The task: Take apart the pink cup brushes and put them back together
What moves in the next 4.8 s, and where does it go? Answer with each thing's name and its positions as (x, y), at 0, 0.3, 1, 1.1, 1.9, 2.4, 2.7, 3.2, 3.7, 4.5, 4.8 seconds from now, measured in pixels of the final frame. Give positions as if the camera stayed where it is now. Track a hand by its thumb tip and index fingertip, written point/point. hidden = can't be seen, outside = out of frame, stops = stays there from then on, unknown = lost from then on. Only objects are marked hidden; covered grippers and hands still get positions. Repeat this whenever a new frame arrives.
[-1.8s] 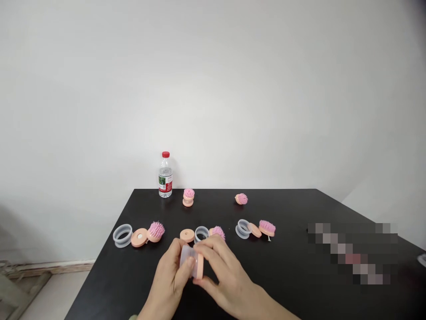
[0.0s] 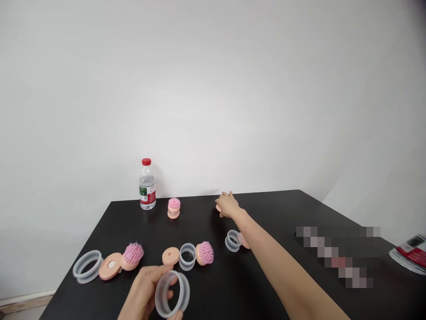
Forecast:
clear plastic cup body: hidden (192, 281) (213, 207) stops
pink bristle brush head: (174, 204) (174, 204) (174, 204) (174, 204) (175, 201) (189, 268) (184, 281) (180, 288) (186, 293) (176, 282) (158, 269)
peach round cap: (174, 215) (174, 215) (174, 215) (174, 215) (178, 210) (213, 260) (207, 271) (210, 285) (215, 287) (248, 249) (234, 233)
clear plastic cup body: (174, 211) (174, 211) (174, 211) (174, 211) (177, 206) (200, 262) (195, 273) (192, 283) (199, 285) (194, 280) (177, 261)
right hand: (215, 208)/(214, 201) (236, 221)/(230, 208) (260, 233)/(253, 222) (260, 233)/(253, 222) (257, 236)/(252, 222) (213, 279)/(207, 251) (205, 287)/(200, 274) (208, 319)/(204, 258) (211, 312)/(201, 267) (240, 254)/(237, 231) (227, 238)/(228, 219)

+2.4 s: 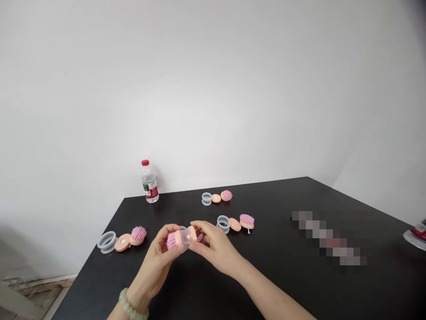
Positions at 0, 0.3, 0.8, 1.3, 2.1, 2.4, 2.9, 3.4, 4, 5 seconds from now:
pink bristle brush head: (174, 240) (172, 250) (167, 254) (174, 259) (165, 250) (153, 242) (157, 242) (163, 242) (179, 242) (182, 247)
peach round cap: (193, 235) (189, 243) (187, 251) (192, 253) (216, 223) (208, 213) (184, 203) (179, 202) stops
clear plastic cup body: (185, 237) (182, 246) (179, 253) (186, 256) (181, 251) (168, 238) (174, 240) (178, 240) (180, 258) (173, 257)
left hand: (184, 242)/(180, 230) (187, 252)/(180, 239) (182, 249)/(182, 244) (189, 263)/(182, 246) (178, 249)/(169, 234) (166, 239)/(152, 225) (163, 238)/(151, 227) (170, 242)/(157, 226) (183, 255)/(172, 230) (179, 253)/(170, 232)
right hand: (189, 246)/(187, 228) (185, 253)/(182, 244) (184, 272)/(183, 232) (185, 266)/(183, 239) (213, 229)/(212, 212) (206, 219)/(208, 204) (182, 205)/(183, 200) (178, 218)/(178, 207) (172, 251)/(175, 242) (175, 268)/(179, 239)

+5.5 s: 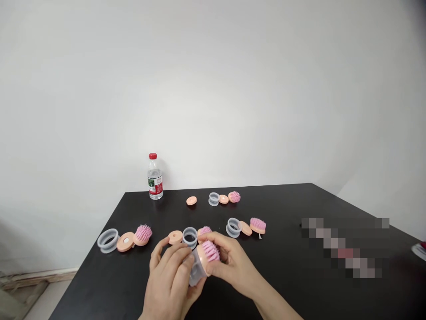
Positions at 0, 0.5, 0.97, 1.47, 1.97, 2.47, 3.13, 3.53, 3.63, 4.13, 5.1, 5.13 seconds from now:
pink bristle brush head: (208, 255) (207, 258) (208, 257) (212, 266) (238, 224) (201, 207) (181, 201) stops
clear plastic cup body: (196, 268) (190, 267) (196, 262) (195, 273) (186, 300) (173, 211) (173, 205) (172, 205) (172, 206) (172, 205) stops
left hand: (196, 264)/(197, 261) (197, 273)/(192, 262) (193, 262)/(195, 262) (201, 279)/(194, 268) outside/(199, 289) (176, 208)/(175, 203) (174, 202)/(171, 197) (173, 203)/(170, 199) (173, 203)/(170, 198) (173, 204)/(170, 199) (171, 223)/(171, 206) (171, 226)/(170, 209)
right hand: (201, 271)/(196, 243) (207, 305)/(196, 239) (202, 293)/(195, 236) (205, 293)/(200, 265) (233, 228)/(229, 213) (196, 216)/(197, 203) (179, 207)/(180, 197) (177, 209)/(178, 196) (179, 211)/(177, 196) (182, 202)/(177, 201) (180, 201)/(175, 195) (178, 201)/(175, 195)

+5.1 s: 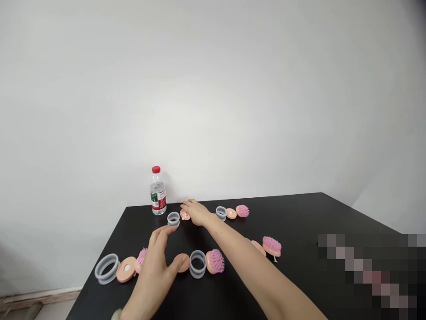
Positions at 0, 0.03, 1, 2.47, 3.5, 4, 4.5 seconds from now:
left hand: (178, 249)/(177, 228) (177, 253)/(176, 232) (162, 285)/(166, 267) (172, 246)/(171, 225) unknown
right hand: (185, 217)/(179, 209) (182, 217)/(179, 210) (180, 221)/(179, 213) (212, 233)/(202, 216) (285, 231)/(284, 228) (280, 236)/(280, 229) (271, 238)/(271, 229)

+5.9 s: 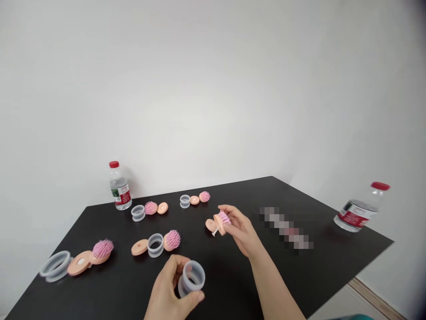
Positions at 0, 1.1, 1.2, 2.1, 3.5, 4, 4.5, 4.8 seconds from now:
pink bristle brush head: (222, 222) (196, 263) (196, 263) (193, 259) (188, 261) (197, 274) (193, 270) (181, 268)
clear plastic cup body: (192, 279) (181, 273) (181, 272) (179, 269) (181, 279) (185, 288) (183, 282) (196, 281)
left hand: (199, 288)/(192, 272) (197, 280)/(189, 261) (197, 277)/(191, 262) (188, 269)/(183, 257) (198, 282)/(188, 254) (202, 304)/(191, 256) (194, 292)/(187, 254) (194, 284)/(192, 258)
right hand: (221, 224)/(217, 211) (195, 290)/(188, 248) (195, 292)/(188, 249) (192, 298)/(186, 234) (204, 281)/(188, 239) (203, 313)/(184, 255) (193, 300)/(181, 248) (207, 226)/(207, 212)

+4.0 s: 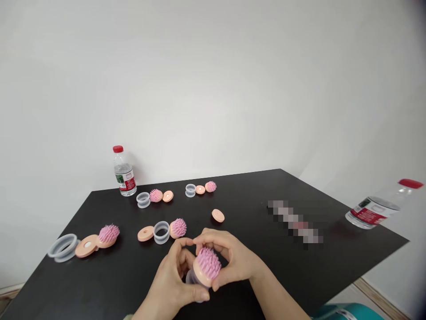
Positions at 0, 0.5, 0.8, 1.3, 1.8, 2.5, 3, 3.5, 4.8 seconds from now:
pink bristle brush head: (207, 266) (202, 261) (190, 259) (174, 253) (174, 253) (174, 255) (174, 255) (173, 255) (177, 260)
peach round cap: (218, 215) (218, 215) (218, 215) (213, 222) (201, 247) stops
clear plastic cup body: (194, 278) (191, 272) (205, 273) (191, 250) stops
left hand: (212, 297)/(199, 246) (202, 282)/(195, 244) (204, 277)/(200, 249) (189, 259)/(183, 240) (190, 261)/(185, 242) (190, 262)/(184, 241) (189, 260)/(184, 243) (189, 261)/(185, 243) (195, 266)/(186, 244)
right hand: (216, 308)/(193, 247) (203, 292)/(190, 238) (214, 217)/(214, 202) (210, 231)/(207, 214) (202, 279)/(195, 235) (200, 284)/(193, 236) (203, 271)/(193, 235) (201, 280)/(193, 238) (197, 258)/(192, 242)

